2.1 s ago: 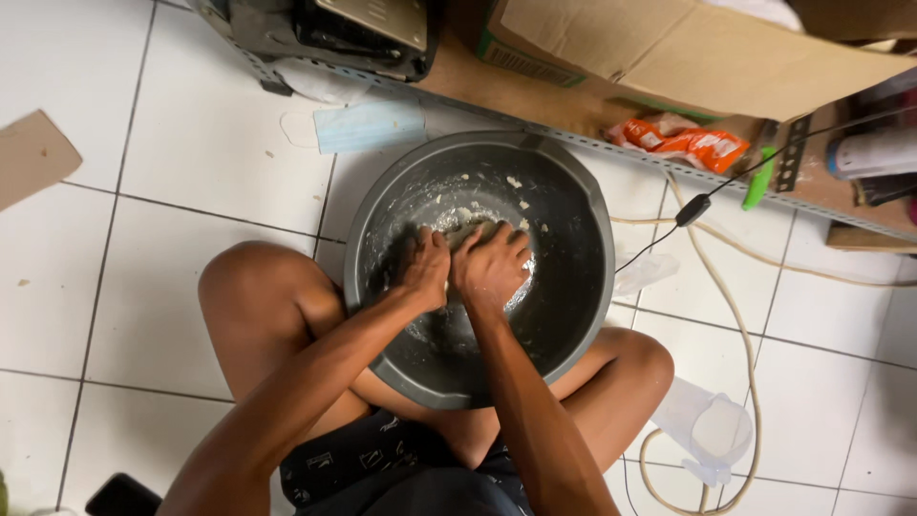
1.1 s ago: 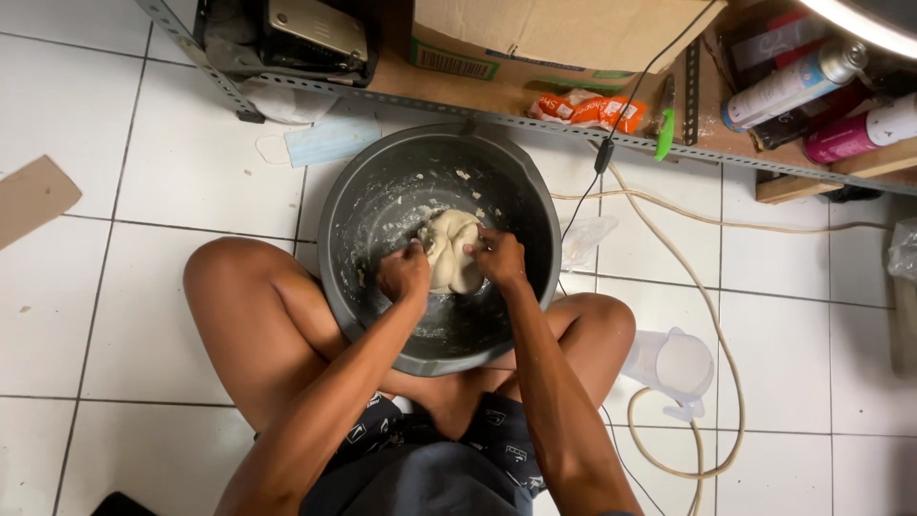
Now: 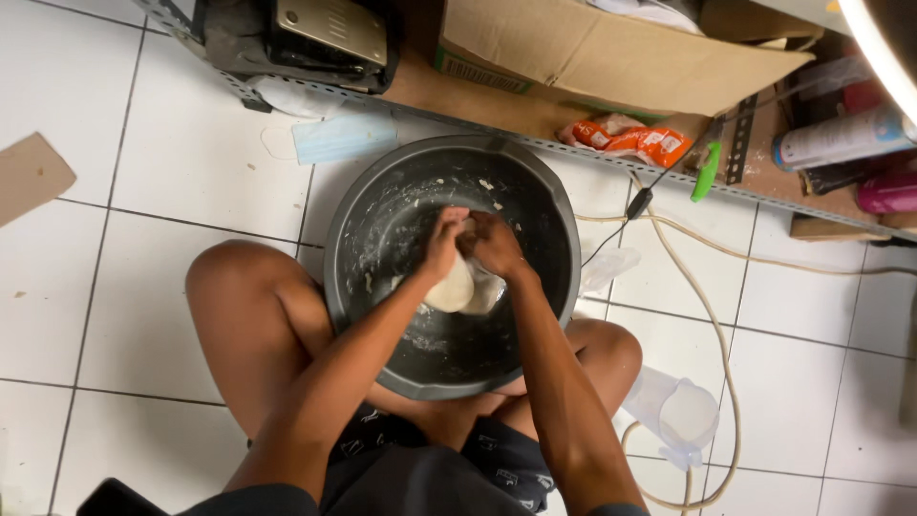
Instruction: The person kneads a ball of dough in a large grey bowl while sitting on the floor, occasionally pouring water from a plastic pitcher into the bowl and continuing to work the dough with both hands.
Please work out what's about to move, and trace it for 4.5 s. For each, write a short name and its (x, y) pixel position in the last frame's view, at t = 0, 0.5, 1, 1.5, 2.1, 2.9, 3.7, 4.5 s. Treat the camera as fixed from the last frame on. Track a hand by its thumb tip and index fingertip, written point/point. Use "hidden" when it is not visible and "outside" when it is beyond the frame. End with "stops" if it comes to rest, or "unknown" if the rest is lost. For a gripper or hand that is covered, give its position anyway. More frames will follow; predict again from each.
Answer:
ball of pale dough: (453, 278) (437, 296) (461, 332) (460, 259) (464, 242) (466, 222) (450, 268) (450, 272)
left hand: (459, 219)/(465, 210) (465, 250)/(465, 239) (443, 376)/(452, 320) (455, 261)/(461, 236) (459, 250)/(477, 214) (475, 259)/(470, 204) (431, 339)/(448, 282) (462, 299)/(462, 254)
right hand: (459, 238)/(455, 221) (450, 278)/(461, 262) (462, 378)/(473, 307) (459, 279)/(469, 233) (475, 256)/(494, 205) (477, 188)/(483, 210) (448, 294)/(461, 288) (465, 226)/(471, 249)

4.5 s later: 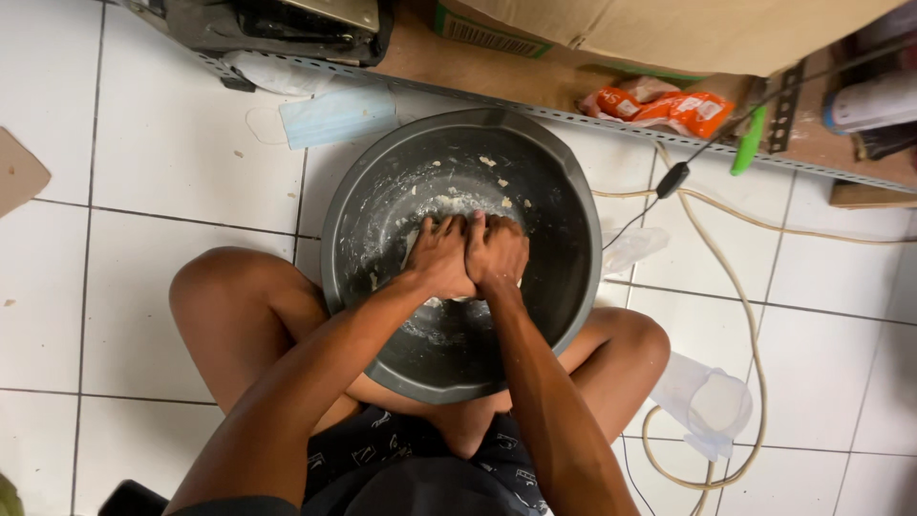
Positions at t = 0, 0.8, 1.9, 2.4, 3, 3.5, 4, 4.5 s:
ball of pale dough: (461, 261) (455, 274) (461, 253) (478, 221) (468, 203) (456, 214) (456, 257) (452, 251)
left hand: (476, 289)/(473, 240) (473, 307)/(472, 248) (469, 257)/(478, 218) (473, 245)/(482, 177) (478, 242)/(480, 179) (464, 228)/(483, 185) (444, 308)/(461, 269) (467, 295)/(473, 230)
right hand: (476, 211)/(483, 234) (481, 254)/(487, 261) (467, 297)/(488, 227) (487, 230)/(506, 218) (481, 189)/(499, 192) (488, 197)/(500, 206) (476, 299)/(487, 269) (480, 221)/(490, 236)

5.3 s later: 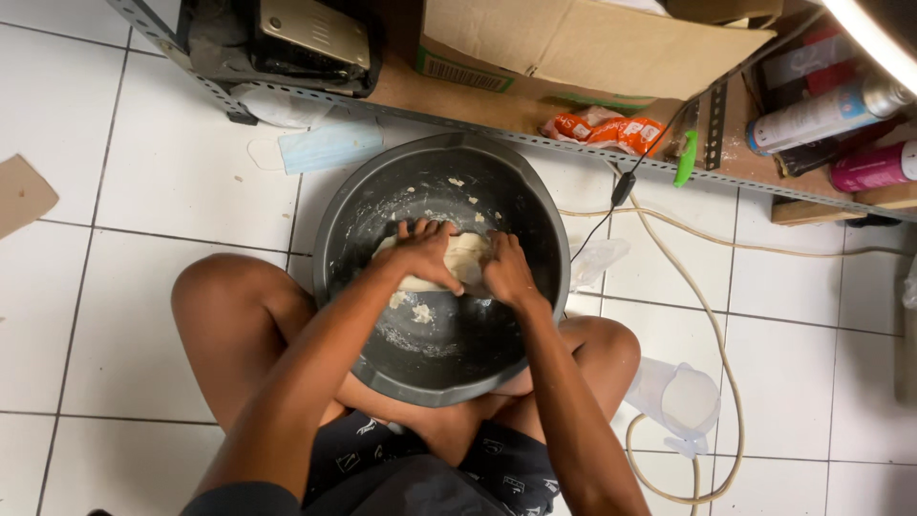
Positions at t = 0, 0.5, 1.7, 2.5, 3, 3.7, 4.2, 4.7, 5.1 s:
ball of pale dough: (446, 264) (444, 260) (428, 256) (421, 251) (429, 259) (434, 261) (431, 251) (453, 257) (458, 254)
left hand: (460, 296)/(449, 240) (452, 258)/(436, 230) (399, 290)/(420, 238) (400, 295)/(400, 241) (406, 241)/(396, 239) (499, 235)/(469, 232) (496, 242)/(483, 226) (454, 285)/(430, 210) (444, 280)/(425, 210)
right hand: (488, 261)/(490, 241) (469, 304)/(496, 256) (413, 254)/(455, 252) (439, 237)/(459, 231) (457, 219)/(462, 217) (500, 208)/(478, 227) (472, 198)/(477, 217) (493, 233)/(504, 237) (465, 232)/(486, 242)

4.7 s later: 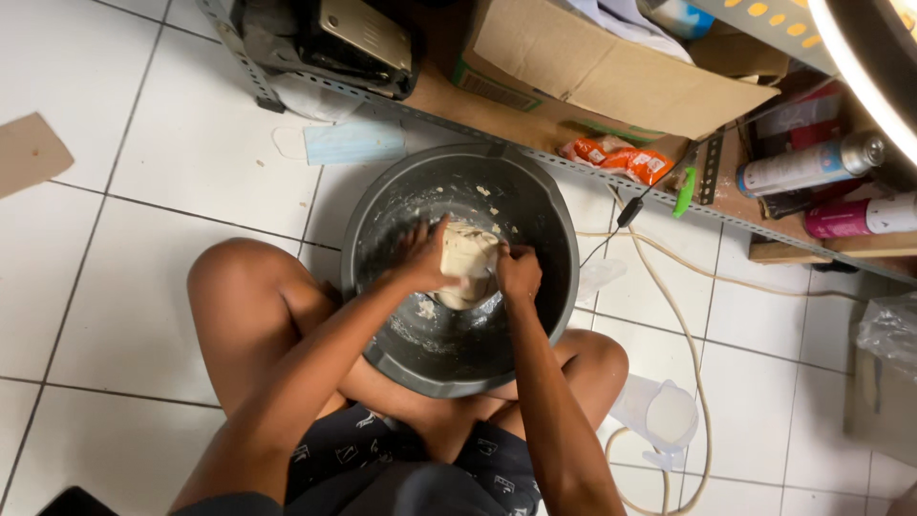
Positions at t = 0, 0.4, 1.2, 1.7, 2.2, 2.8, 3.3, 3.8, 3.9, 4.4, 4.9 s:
ball of pale dough: (464, 262) (470, 260) (444, 279) (449, 260) (446, 259) (454, 266) (454, 273) (468, 286) (456, 287) (448, 308) (452, 287)
left hand: (465, 289)/(448, 215) (452, 283)/(443, 215) (457, 257)/(450, 216) (454, 206)/(452, 215) (463, 207)/(445, 224) (484, 252)/(447, 225) (470, 240)/(442, 246) (477, 287)/(483, 254) (475, 306)/(481, 276) (458, 257)/(444, 277) (458, 231)/(449, 239)
right hand: (503, 244)/(511, 249) (479, 239)/(495, 251) (467, 227)/(478, 219) (438, 237)/(454, 217) (442, 236)/(463, 216) (440, 289)/(494, 262) (467, 300)/(485, 258) (511, 258)/(487, 272) (515, 251)/(500, 265) (470, 262)/(469, 272) (470, 253)/(482, 248)

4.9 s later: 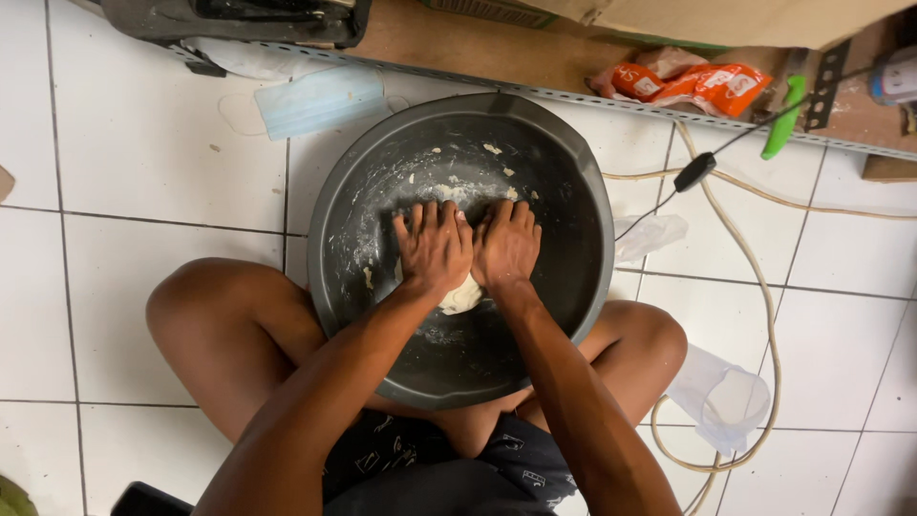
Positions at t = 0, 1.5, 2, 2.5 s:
ball of pale dough: (461, 275) (456, 307) (451, 296) (454, 288)
left hand: (460, 213)/(450, 221) (466, 361)/(468, 298) (475, 314)/(467, 262) (483, 288)/(463, 244)
right hand: (481, 226)/(497, 218) (487, 323)/(494, 315) (474, 248)/(485, 265) (492, 224)/(498, 242)

